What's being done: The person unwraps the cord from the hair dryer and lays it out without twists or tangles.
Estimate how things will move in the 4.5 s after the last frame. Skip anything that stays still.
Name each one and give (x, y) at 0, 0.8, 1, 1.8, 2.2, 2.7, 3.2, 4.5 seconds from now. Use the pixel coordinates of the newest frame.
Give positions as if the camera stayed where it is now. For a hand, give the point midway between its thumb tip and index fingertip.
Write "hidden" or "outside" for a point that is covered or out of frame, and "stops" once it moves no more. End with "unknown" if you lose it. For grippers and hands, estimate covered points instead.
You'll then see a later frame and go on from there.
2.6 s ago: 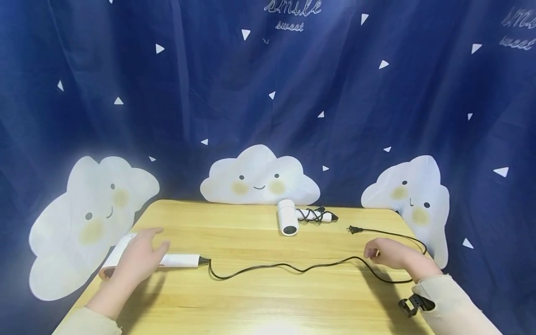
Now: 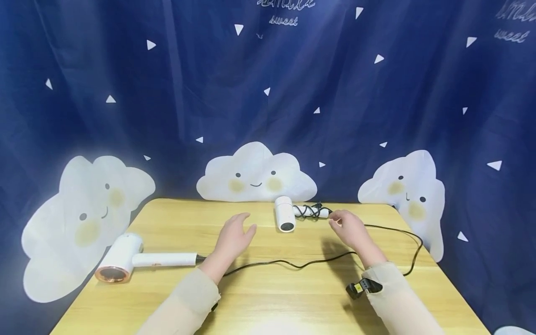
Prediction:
left hand: (251, 219) (267, 210) (271, 210) (279, 208) (282, 210) (282, 213) (283, 213) (277, 221)
right hand: (329, 220) (323, 209) (321, 207) (313, 204) (310, 206) (309, 206) (310, 207) (302, 225)

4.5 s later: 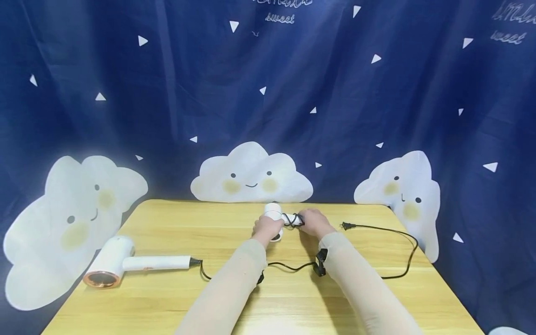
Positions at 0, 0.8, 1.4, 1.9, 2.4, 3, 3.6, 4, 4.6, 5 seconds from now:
small white hair dryer with black cord: (281, 220) (278, 224) (275, 229) (270, 227) (265, 225) (259, 222) (257, 221) (255, 220) (251, 220) (250, 221)
left hand: (273, 223) (270, 228) (266, 235) (261, 234) (257, 230) (250, 227) (247, 226) (244, 225) (239, 225) (238, 226)
right hand: (298, 226) (297, 234) (294, 238) (290, 237) (287, 236) (283, 233) (281, 232) (278, 228) (274, 224) (273, 221)

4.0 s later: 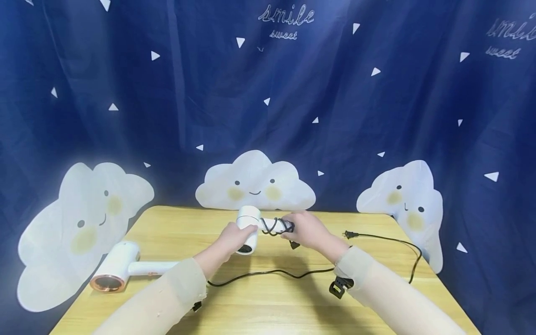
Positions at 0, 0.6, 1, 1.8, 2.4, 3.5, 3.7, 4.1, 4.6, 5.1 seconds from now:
small white hair dryer with black cord: (258, 225) (255, 226) (253, 227) (254, 229) (253, 230) (251, 233) (251, 233) (251, 234) (250, 232) (246, 227)
left hand: (247, 231) (243, 231) (242, 231) (242, 232) (241, 234) (239, 236) (238, 237) (240, 238) (240, 236) (238, 233)
right hand: (281, 234) (276, 230) (276, 227) (275, 226) (275, 223) (274, 218) (276, 220) (281, 222) (287, 227) (294, 232)

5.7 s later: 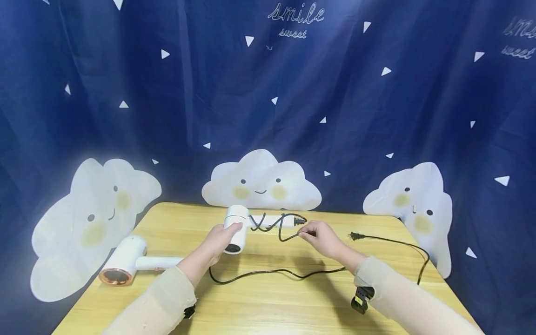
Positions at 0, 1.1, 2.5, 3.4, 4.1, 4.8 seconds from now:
right hand: (297, 236) (299, 224) (305, 202) (305, 221) (302, 231) (296, 244)

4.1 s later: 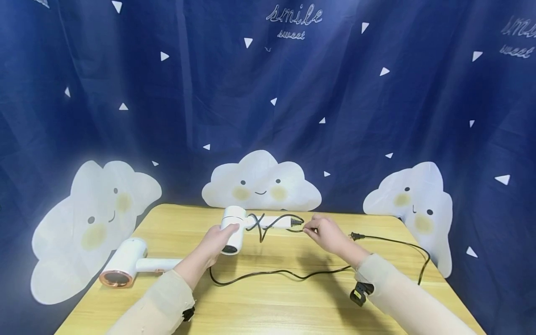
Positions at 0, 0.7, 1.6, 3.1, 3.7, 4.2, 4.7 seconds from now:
right hand: (302, 232) (296, 245) (296, 243) (298, 197) (301, 193) (304, 196) (306, 204)

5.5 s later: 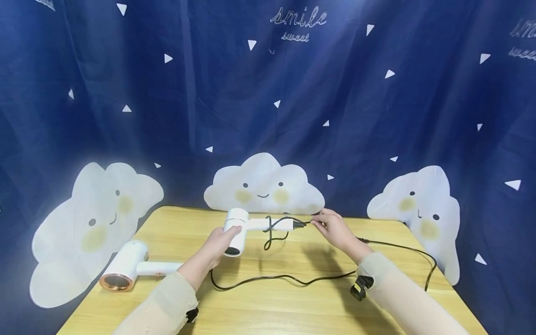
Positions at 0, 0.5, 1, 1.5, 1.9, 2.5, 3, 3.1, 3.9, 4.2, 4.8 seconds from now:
right hand: (310, 224) (308, 228) (307, 233) (304, 237) (303, 237) (304, 219) (309, 194) (311, 188) (324, 164) (331, 164) (337, 179)

